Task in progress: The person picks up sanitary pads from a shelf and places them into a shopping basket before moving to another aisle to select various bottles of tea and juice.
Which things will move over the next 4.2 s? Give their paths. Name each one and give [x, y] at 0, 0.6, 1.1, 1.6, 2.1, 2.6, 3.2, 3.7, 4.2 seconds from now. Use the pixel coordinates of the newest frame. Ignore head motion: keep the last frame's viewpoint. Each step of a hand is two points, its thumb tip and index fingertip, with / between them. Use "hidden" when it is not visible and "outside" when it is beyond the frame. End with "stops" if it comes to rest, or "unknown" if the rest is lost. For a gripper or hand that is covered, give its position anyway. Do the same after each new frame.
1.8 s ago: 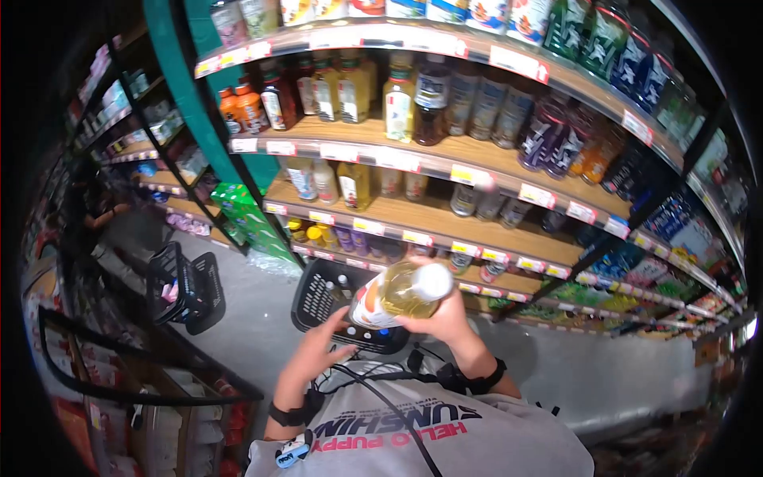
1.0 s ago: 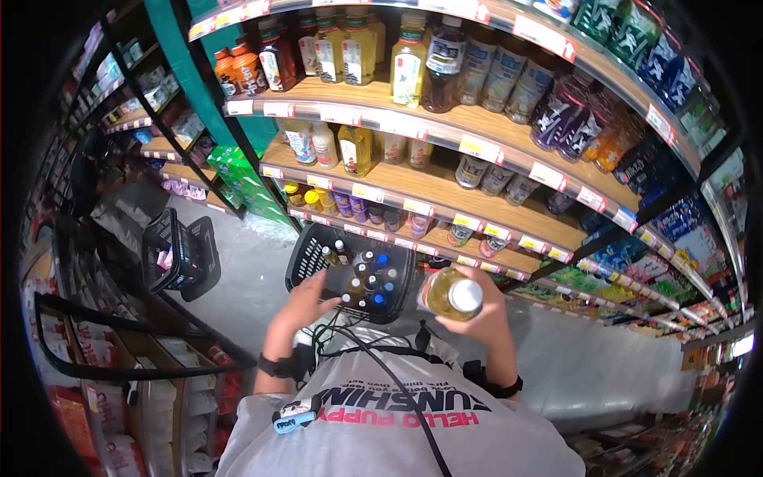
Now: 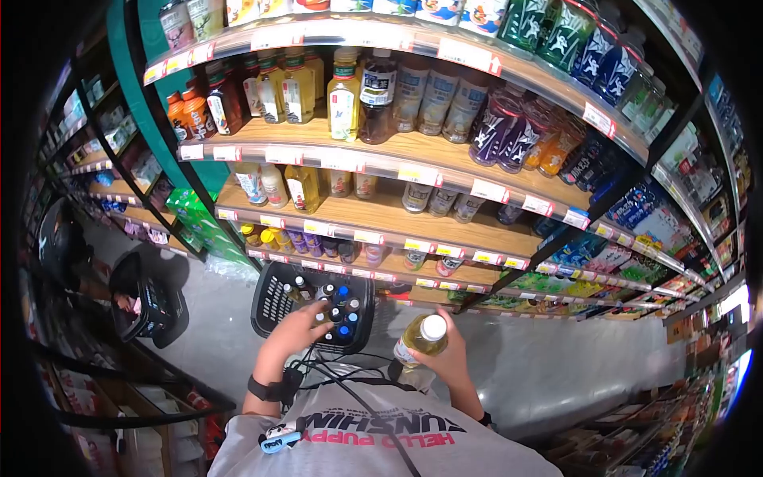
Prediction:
white-capped fruit tea bottle: [422, 339] [397, 336] [367, 318] [351, 316] [287, 264] [221, 219] [214, 185] [222, 179] [229, 180]
left hand: [330, 327]/[324, 303] [297, 327]/[299, 318] unknown
right hand: [411, 350]/[437, 310] [387, 352]/[396, 316] [361, 336]/[361, 298] [342, 333]/[342, 295] [280, 257]/[286, 223] [203, 221]/[208, 193] [203, 190]/[203, 171] [215, 189]/[216, 170] [353, 308]/[355, 298]

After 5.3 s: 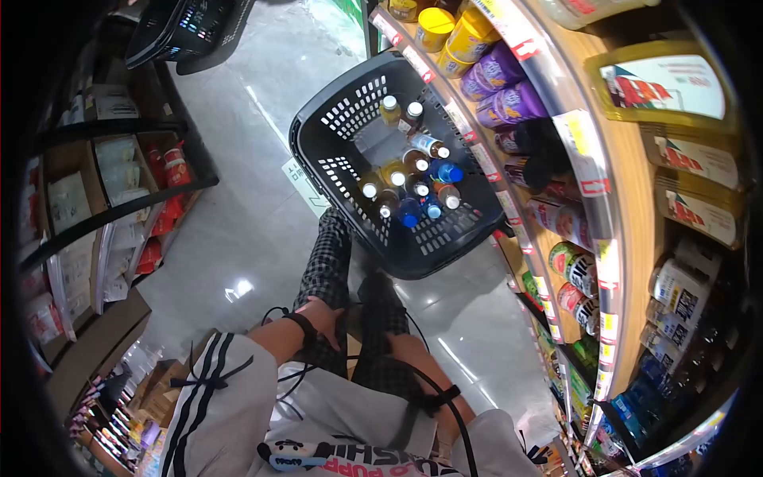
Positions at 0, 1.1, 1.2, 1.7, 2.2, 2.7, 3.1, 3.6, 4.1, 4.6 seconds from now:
large yellow tea bottle with green neck: [392, 174] [388, 164] [388, 164] [384, 202] outside hidden outside hidden [735, 219] [693, 172]
left hand: [337, 350]/[340, 308] [237, 237]/[240, 232] [228, 227]/[231, 222] [329, 174]/[333, 163] outside/[363, 472] unknown
right hand: [383, 357]/[388, 331] [389, 174]/[391, 172] [389, 178]/[392, 176] [421, 269]/[426, 260] outside unknown

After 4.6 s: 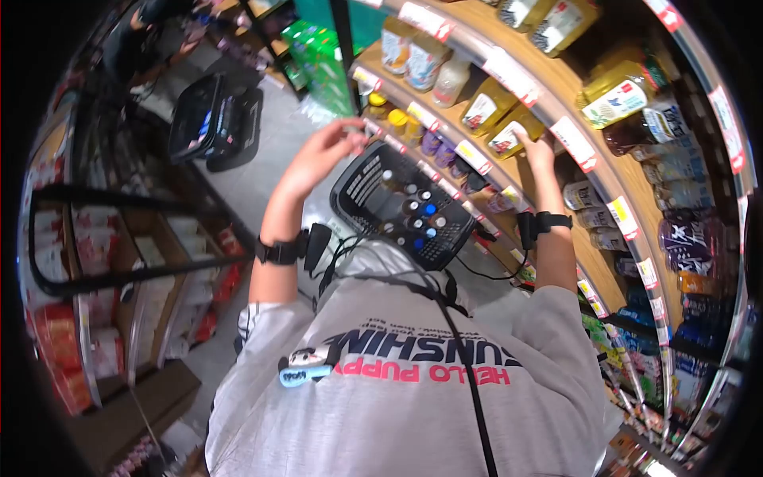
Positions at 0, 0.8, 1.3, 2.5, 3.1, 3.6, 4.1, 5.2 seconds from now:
small yellow tea bottle with green neck: [390, 181] [390, 181] [390, 181] [387, 180] [384, 182] [419, 210] [405, 176] [579, 189]
left hand: [357, 138]/[366, 126] [371, 305]/[378, 292] [372, 369]/[373, 362] [344, 206]/[330, 193] [344, 210]/[330, 193] [405, 219]/[403, 180] [424, 249]/[404, 171] [551, 302]/[617, 200]
right hand: [517, 133]/[536, 125] [530, 390]/[521, 385] [546, 432]/[543, 434] [383, 174]/[391, 173] [382, 180]/[390, 174] [432, 202]/[444, 196] [529, 274]/[530, 260] [608, 251]/[583, 213]

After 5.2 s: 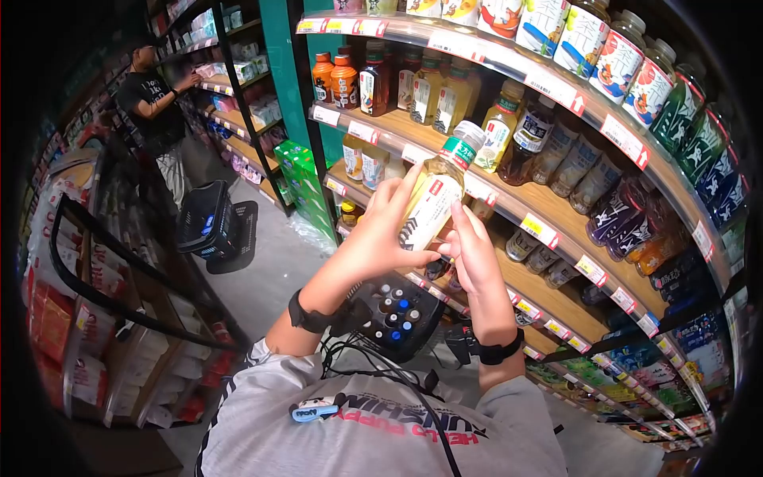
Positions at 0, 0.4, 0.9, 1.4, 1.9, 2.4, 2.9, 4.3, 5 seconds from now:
small yellow tea bottle with green neck: [438, 191] [434, 149] [439, 103] [447, 107] stops
dark red tea bottle with green neck: [383, 291] [383, 291] [383, 291] [383, 291] [383, 291] [383, 291] [383, 291] [370, 284] [358, 268]
left hand: [429, 256]/[418, 164] [400, 201]/[401, 135] [415, 138]/[417, 98] [426, 136]/[421, 100] [363, 237]/[367, 232] [377, 294]/[381, 286] [365, 325]/[366, 321] [338, 303]/[339, 299] [344, 281]/[330, 258]
right hand: [449, 205]/[435, 197] [406, 171]/[439, 143] [425, 119]/[455, 102] [429, 127]/[462, 113] [435, 178]/[433, 164] [607, 417]/[611, 423] [472, 313]/[486, 309] [373, 289]/[378, 284] [400, 263]/[400, 261]

